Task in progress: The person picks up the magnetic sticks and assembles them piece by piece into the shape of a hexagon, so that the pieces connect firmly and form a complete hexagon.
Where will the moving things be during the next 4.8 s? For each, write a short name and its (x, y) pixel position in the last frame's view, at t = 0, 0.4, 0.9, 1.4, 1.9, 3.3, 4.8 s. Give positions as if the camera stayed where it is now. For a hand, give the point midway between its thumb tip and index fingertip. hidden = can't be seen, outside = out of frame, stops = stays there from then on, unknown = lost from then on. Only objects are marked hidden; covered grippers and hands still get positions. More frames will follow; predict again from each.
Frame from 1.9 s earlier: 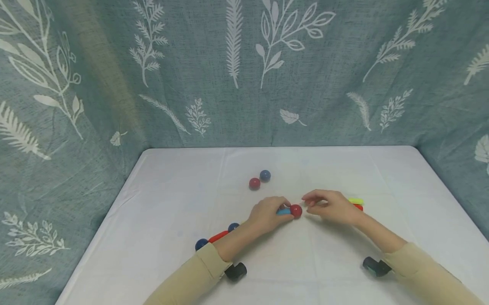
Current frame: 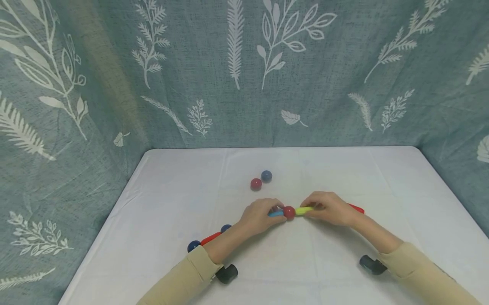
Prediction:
chain of magnetic sticks and balls: (238, 225) (236, 225) (233, 227) (227, 228) (227, 228) (228, 228) (245, 210)
yellow-green magnetic stick: (304, 210) (301, 211) (296, 212) (291, 213) (291, 213) (291, 210) (300, 194)
dark blue magnetic ball: (267, 176) (267, 176) (267, 176) (267, 176) (266, 175) (306, 207) (315, 192)
left hand: (275, 212) (282, 208) (280, 212) (275, 212) (274, 212) (275, 210) (213, 230)
right hand: (292, 210) (289, 210) (284, 210) (265, 177) (253, 176) (293, 206) (292, 194)

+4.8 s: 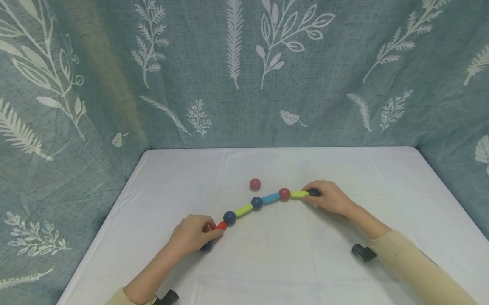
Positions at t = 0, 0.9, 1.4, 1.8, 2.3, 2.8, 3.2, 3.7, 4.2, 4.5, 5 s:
chain of magnetic sticks and balls: (244, 210) (251, 215) (252, 217) (251, 222) (251, 227) stops
yellow-green magnetic stick: (300, 194) (297, 193) (296, 194) (290, 192) (283, 193) stops
dark blue magnetic ball: (314, 192) (312, 191) (310, 192) (305, 191) (299, 191) stops
left hand: (212, 230) (242, 246) (261, 262) (269, 264) (278, 260) (283, 259) (285, 254) (280, 256) (275, 257) stops
right hand: (291, 194) (289, 192) (288, 192) (283, 192) (276, 193) stops

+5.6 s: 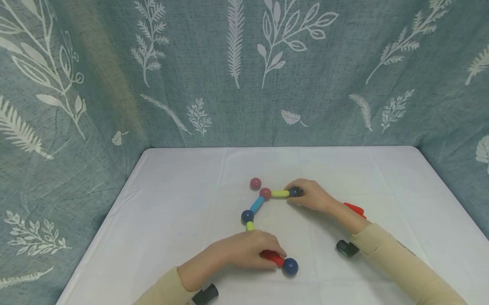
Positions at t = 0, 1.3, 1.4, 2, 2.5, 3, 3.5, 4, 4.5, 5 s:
chain of magnetic sticks and balls: (250, 226) (247, 242) (246, 244) (244, 250) stops
yellow-green magnetic stick: (280, 194) (277, 196) (275, 197) (268, 200) stops
dark blue magnetic ball: (296, 192) (286, 195) (284, 196) (278, 199) stops
red magnetic ball: (256, 183) (256, 183) (256, 183) (256, 183) (256, 182) (272, 177) stops
red magnetic stick: (355, 208) (355, 208) (355, 208) (355, 208) (355, 208) (355, 208) (353, 208) (352, 209) (333, 198) (297, 197)
left hand: (271, 257) (276, 194) (274, 195) (267, 201) (266, 201) (268, 199) stops
right hand: (276, 193) (279, 195) (277, 195) (251, 176) (246, 180) (261, 174) (277, 175) (337, 203) (318, 197) (282, 197)

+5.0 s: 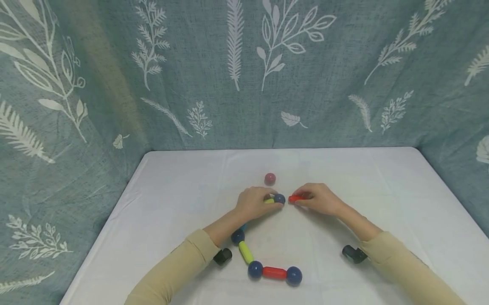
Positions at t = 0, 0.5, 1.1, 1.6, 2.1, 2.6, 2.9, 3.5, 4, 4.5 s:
red magnetic ball: (270, 179) (270, 179) (270, 179) (270, 179) (272, 179) (297, 189) (300, 197) (298, 199) stops
red magnetic stick: (298, 198) (293, 199) (287, 199) (284, 200) (283, 200) (283, 200) (284, 200) (284, 200) (285, 201) hidden
red magnetic stick: (361, 217) (361, 217) (361, 217) (361, 217) (361, 217) (361, 217) (361, 217) (361, 217) (361, 217) (349, 216)
left hand: (269, 198) (269, 198) (271, 200) (270, 200) (270, 200) (269, 200) (270, 200) (270, 200) (271, 201) (287, 201)
right hand: (283, 198) (280, 198) (280, 199) (268, 178) (259, 179) (284, 187) (289, 196) (287, 197) (287, 198) (302, 199)

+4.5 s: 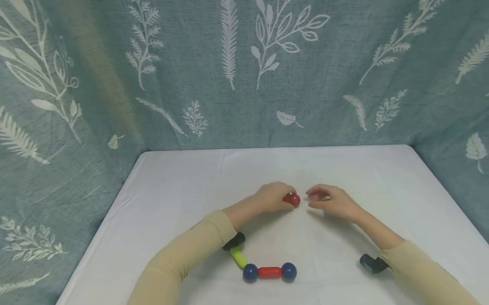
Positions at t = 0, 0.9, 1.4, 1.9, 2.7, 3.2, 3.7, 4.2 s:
chain of magnetic sticks and balls: (238, 258) (238, 257) (238, 258) (239, 260) (246, 226) stops
yellow-green magnetic stick: hidden hidden hidden (250, 206) (270, 188) (269, 190) stops
dark blue magnetic ball: hidden hidden hidden (263, 201) (284, 188) (284, 193) (281, 198) (282, 198)
red magnetic ball: (294, 200) (294, 201) (294, 201) (293, 201) (313, 196) hidden hidden hidden
red magnetic stick: hidden hidden hidden (279, 202) (299, 193) (296, 200) (290, 207) (290, 206)
red magnetic stick: (344, 214) (322, 211) (304, 211) (306, 214) (316, 213) (304, 224) (297, 231) (297, 230)
left hand: (283, 200) (281, 199) (282, 200) (287, 239) (279, 252) (275, 246) (275, 242) (240, 196)
right hand: (297, 197) (309, 212) (293, 210) (285, 199) (298, 196) (292, 221) (284, 228) (277, 202)

